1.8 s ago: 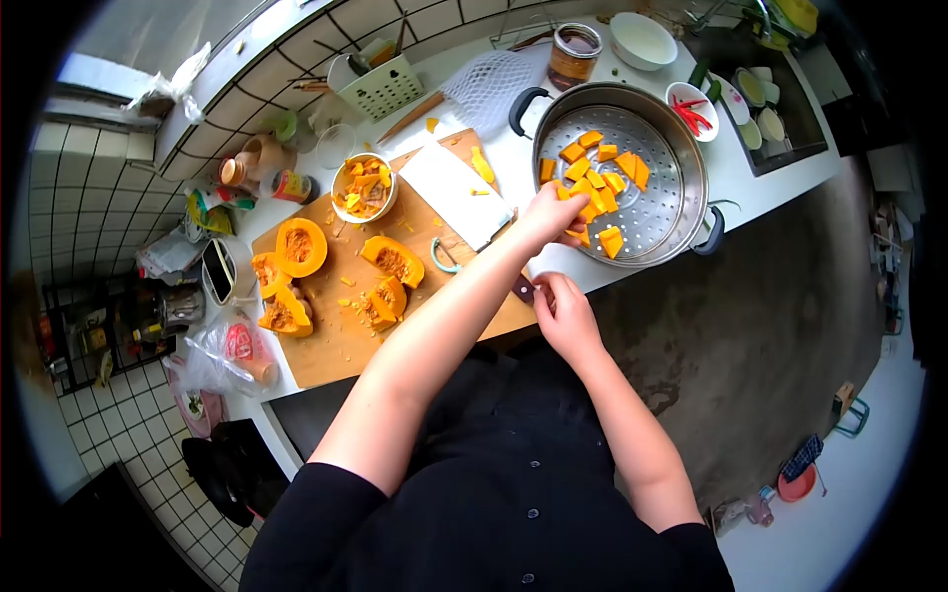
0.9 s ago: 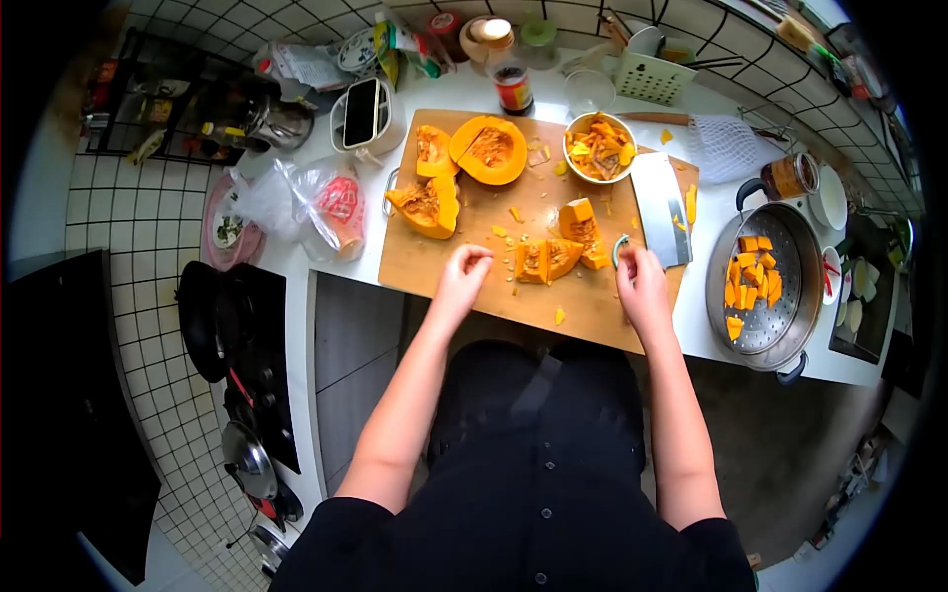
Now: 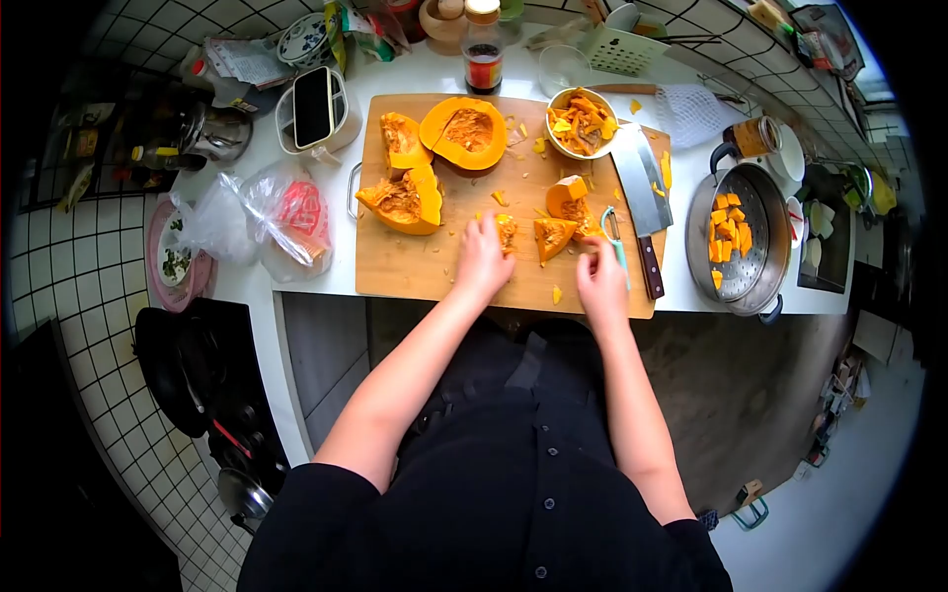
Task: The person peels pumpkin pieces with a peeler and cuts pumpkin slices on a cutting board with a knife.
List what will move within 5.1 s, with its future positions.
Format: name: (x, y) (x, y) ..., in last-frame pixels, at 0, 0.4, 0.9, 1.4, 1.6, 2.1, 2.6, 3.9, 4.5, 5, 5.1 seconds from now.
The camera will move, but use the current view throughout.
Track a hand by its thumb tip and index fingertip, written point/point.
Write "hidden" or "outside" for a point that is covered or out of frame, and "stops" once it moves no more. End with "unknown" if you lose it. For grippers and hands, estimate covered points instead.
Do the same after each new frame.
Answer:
cleaver with dark handle: (643, 189) (642, 187) (672, 217) (513, 259) (507, 258) (509, 263) (518, 264) (523, 266) (496, 266) (530, 262) (543, 252)
pumpkin chunk: (504, 234) (461, 246) (472, 242) (469, 241) (471, 242) (470, 242) (473, 242) (473, 243) (467, 247) (453, 253) (455, 255)
clump of pumpkin pulp: hidden hidden hidden hidden hidden hidden hidden hidden (488, 232) (522, 207) (536, 194)
left hand: (508, 255)/(492, 214) (465, 264)/(450, 223) (472, 265)/(466, 221) (471, 267)/(462, 225) (473, 268)/(463, 226) (474, 267)/(462, 224) (474, 266)/(464, 224) (473, 267)/(466, 225) (470, 271)/(462, 229) (449, 275)/(438, 239) (440, 272)/(430, 248)
right hand: (584, 256)/(588, 242) (643, 260)/(653, 245) (653, 291)/(651, 298) (537, 325)/(532, 352) (527, 321)/(522, 350) (529, 325)/(523, 358) (533, 329)/(527, 361) (530, 321)/(527, 353) (503, 326)/(506, 349) (548, 342)/(563, 354) (565, 338)/(583, 345)

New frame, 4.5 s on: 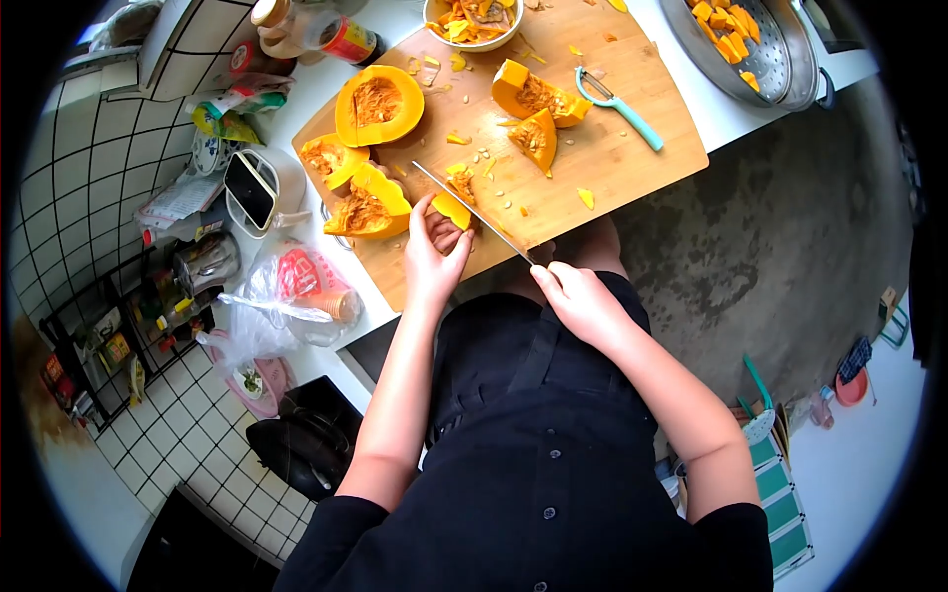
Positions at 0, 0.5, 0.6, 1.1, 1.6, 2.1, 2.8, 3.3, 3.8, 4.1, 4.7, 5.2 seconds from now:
cleaver with dark handle: (477, 216) (483, 194) (484, 174) (546, 61) (560, 14) outside (584, 12) (587, 21) stops
teal peeler: (619, 107) (619, 107) (619, 107) (619, 107) (619, 107) (619, 107) (619, 107) (608, 108) (518, 158) (465, 234) (508, 144) (447, 262)
pumpkin chunk: (450, 212) (447, 225) (450, 225) (450, 225) (450, 225) (450, 225) (450, 225) (442, 224) (437, 231) (449, 243) (434, 277) (449, 259)
clump of pumpkin pulp: (462, 182) (456, 137) (457, 113) (473, 32) (462, 3) hidden hidden hidden hidden hidden hidden hidden
left hand: (471, 233)/(435, 197) (458, 249)/(426, 221) (445, 251)/(422, 235) (494, 42)/outside outside (381, 63)/(400, 53) (422, 228)/(393, 229) (462, 221)/(417, 228) (444, 259)/(453, 206) (467, 265)/(447, 218) (446, 312)/(437, 252) (457, 271)/(457, 253)
right hand: (535, 272)/(558, 293) (580, 271)/(610, 274) (595, 257)/(624, 252) (628, 123)/(660, 103) (657, 73)/(684, 58) (691, 64)/(696, 53) (641, 82)/(649, 67) (619, 131)/(633, 115) (553, 185)/(547, 186) (496, 252)/(495, 235) (532, 167)/(548, 162) (495, 277)/(510, 256)

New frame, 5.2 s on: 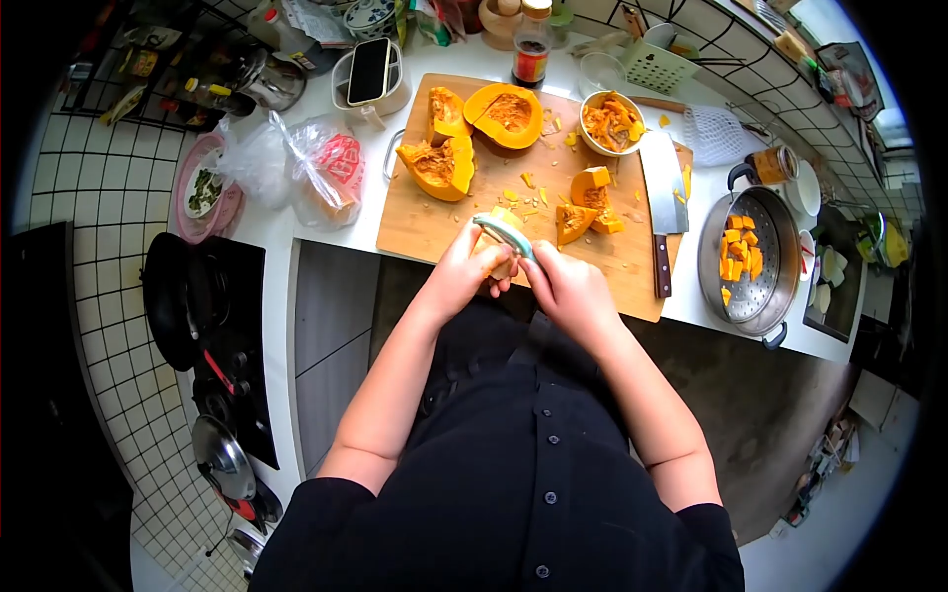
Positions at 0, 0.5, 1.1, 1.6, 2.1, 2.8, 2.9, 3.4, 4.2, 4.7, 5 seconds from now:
teal peeler: (508, 235) (578, 202) (513, 244) (581, 203) (519, 241) (509, 226) (507, 226) (508, 223) (508, 221) (563, 199) (551, 195)
pumpkin chunk: (499, 237) (495, 233) (500, 233) (489, 244) (496, 238) (475, 246) (475, 245) (475, 241) (474, 245) (495, 244) (504, 235)
left hand: (504, 246)/(506, 238) (501, 239)/(506, 222) (482, 213)/(506, 236) (481, 220)/(519, 231) (495, 238)/(511, 228) (475, 242)/(494, 236) (471, 241)/(492, 237) (478, 247)/(490, 235) (480, 254)/(488, 227) (502, 260)/(503, 233) (511, 230)/(514, 223)
right hand: (525, 266)/(538, 263) (582, 226)/(587, 229) (532, 272)/(540, 255) (590, 231)/(595, 230) (537, 273)/(552, 270) (529, 252)/(550, 250) (527, 252)/(548, 250) (525, 249)/(544, 244) (526, 240)/(545, 238) (554, 228)/(556, 223) (528, 237)/(526, 222)

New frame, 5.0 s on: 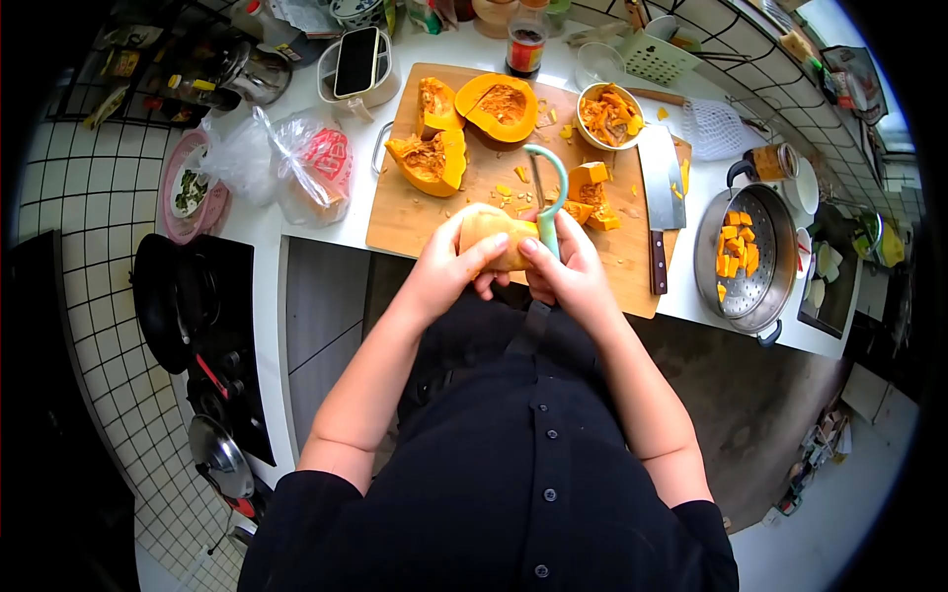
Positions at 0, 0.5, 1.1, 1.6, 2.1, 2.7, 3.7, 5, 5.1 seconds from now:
teal peeler: (548, 200) (525, 233) (515, 223) (505, 221) (570, 178) (519, 232) (511, 220) stops
pumpkin chunk: (498, 240) (472, 228) (470, 231) (466, 233) (496, 277) (484, 228) (482, 203) (463, 214) (462, 213)
left hand: (505, 237)/(508, 227) (465, 203)/(480, 217) (462, 211)/(474, 206) (463, 219)/(462, 220) (497, 268)/(490, 259) (473, 207)/(484, 207) (468, 190)/(474, 191) (461, 212)/(451, 208) (464, 212)/(452, 209)
right hand: (523, 243)/(521, 226) (536, 265)/(535, 252) (528, 261)/(537, 246) (521, 251)/(532, 235) (575, 211)/(582, 212) (532, 262)/(543, 251) (517, 253)/(528, 246) (510, 247)/(524, 243) (507, 246)/(521, 241)

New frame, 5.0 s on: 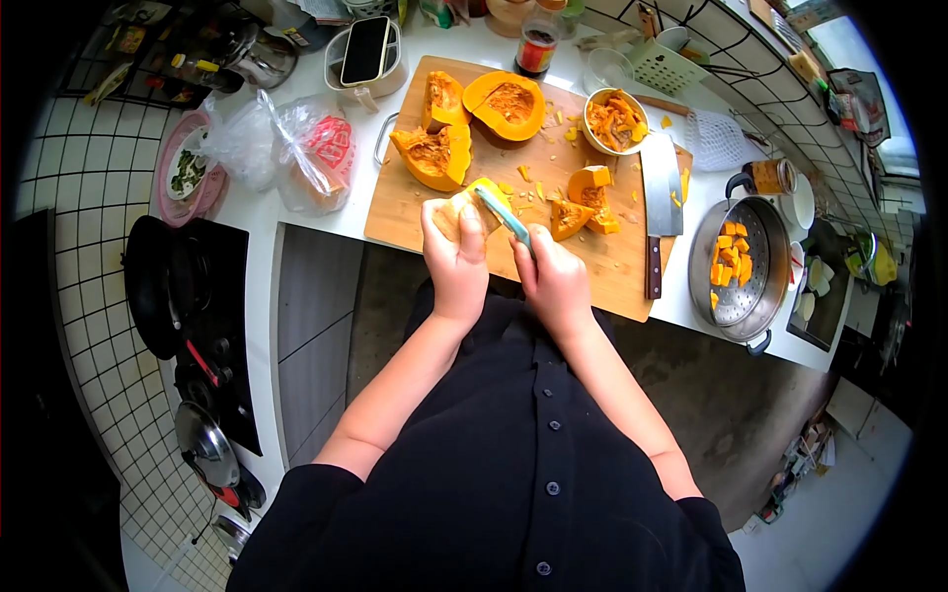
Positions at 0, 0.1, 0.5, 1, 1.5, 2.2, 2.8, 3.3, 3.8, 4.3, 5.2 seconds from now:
cleaver with dark handle: (662, 191) (662, 191) (662, 191) (662, 191) (662, 191) (662, 191) (662, 191) (662, 191) (660, 193) (694, 219) (508, 211)
teal peeler: (507, 216) (509, 215) (610, 185) (549, 204) (561, 198) (559, 208) (617, 214) (626, 225) (621, 240) stops
pumpkin chunk: (471, 210) (470, 209) (480, 233) (478, 209) (467, 200) (487, 203) (505, 207) (491, 210) (480, 212) (500, 214) (495, 218)
scrap of pumpkin peel: hidden hidden hidden hidden hidden (544, 198) (589, 205) (605, 112) hidden hidden hidden
left hand: (469, 208)/(459, 203) (473, 208)/(459, 204) (478, 227)/(465, 220) (466, 200)/(467, 199) (476, 212)/(459, 196) (534, 218)/(528, 197) (586, 206)/(581, 207) (608, 117)/(597, 108) (489, 236)/(457, 215) (492, 218)/(477, 211) (484, 227)/(479, 228)
right hand: (514, 246)/(528, 242) (511, 244)/(526, 240) (596, 205)/(595, 218) (541, 235)/(543, 227) (557, 217)/(561, 204) (562, 220)/(561, 222) (622, 203)/(613, 196) (628, 240)/(640, 218) (647, 255)/(665, 244) (681, 270)/(687, 282) (531, 270)/(531, 299)

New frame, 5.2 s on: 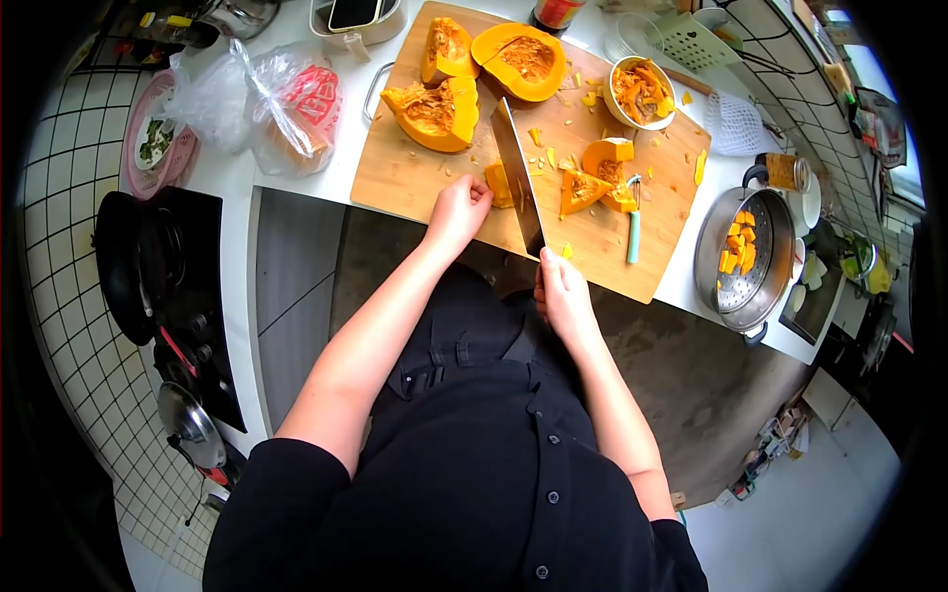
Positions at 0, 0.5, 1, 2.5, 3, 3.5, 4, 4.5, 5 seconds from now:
cleaver with dark handle: (520, 181) (520, 176) (519, 176) (529, 185) (529, 191) (518, 182) (544, 165) (718, 193) (680, 183)
left hand: (487, 193)/(481, 195) (476, 171)/(472, 178) (485, 176)/(475, 180) (510, 134)/(499, 151) (522, 135)/(507, 156) (504, 124)/(493, 144) (501, 144)/(485, 159) (516, 189)/(499, 155) (484, 167)/(503, 187)
right hand: (545, 249)/(541, 281) (542, 256)/(541, 280) (542, 252)/(539, 278) (554, 257)/(553, 285) (545, 250)/(547, 274) (541, 239)/(545, 269) (577, 247)/(569, 272) (704, 266)/(698, 280) (663, 235)/(675, 241)

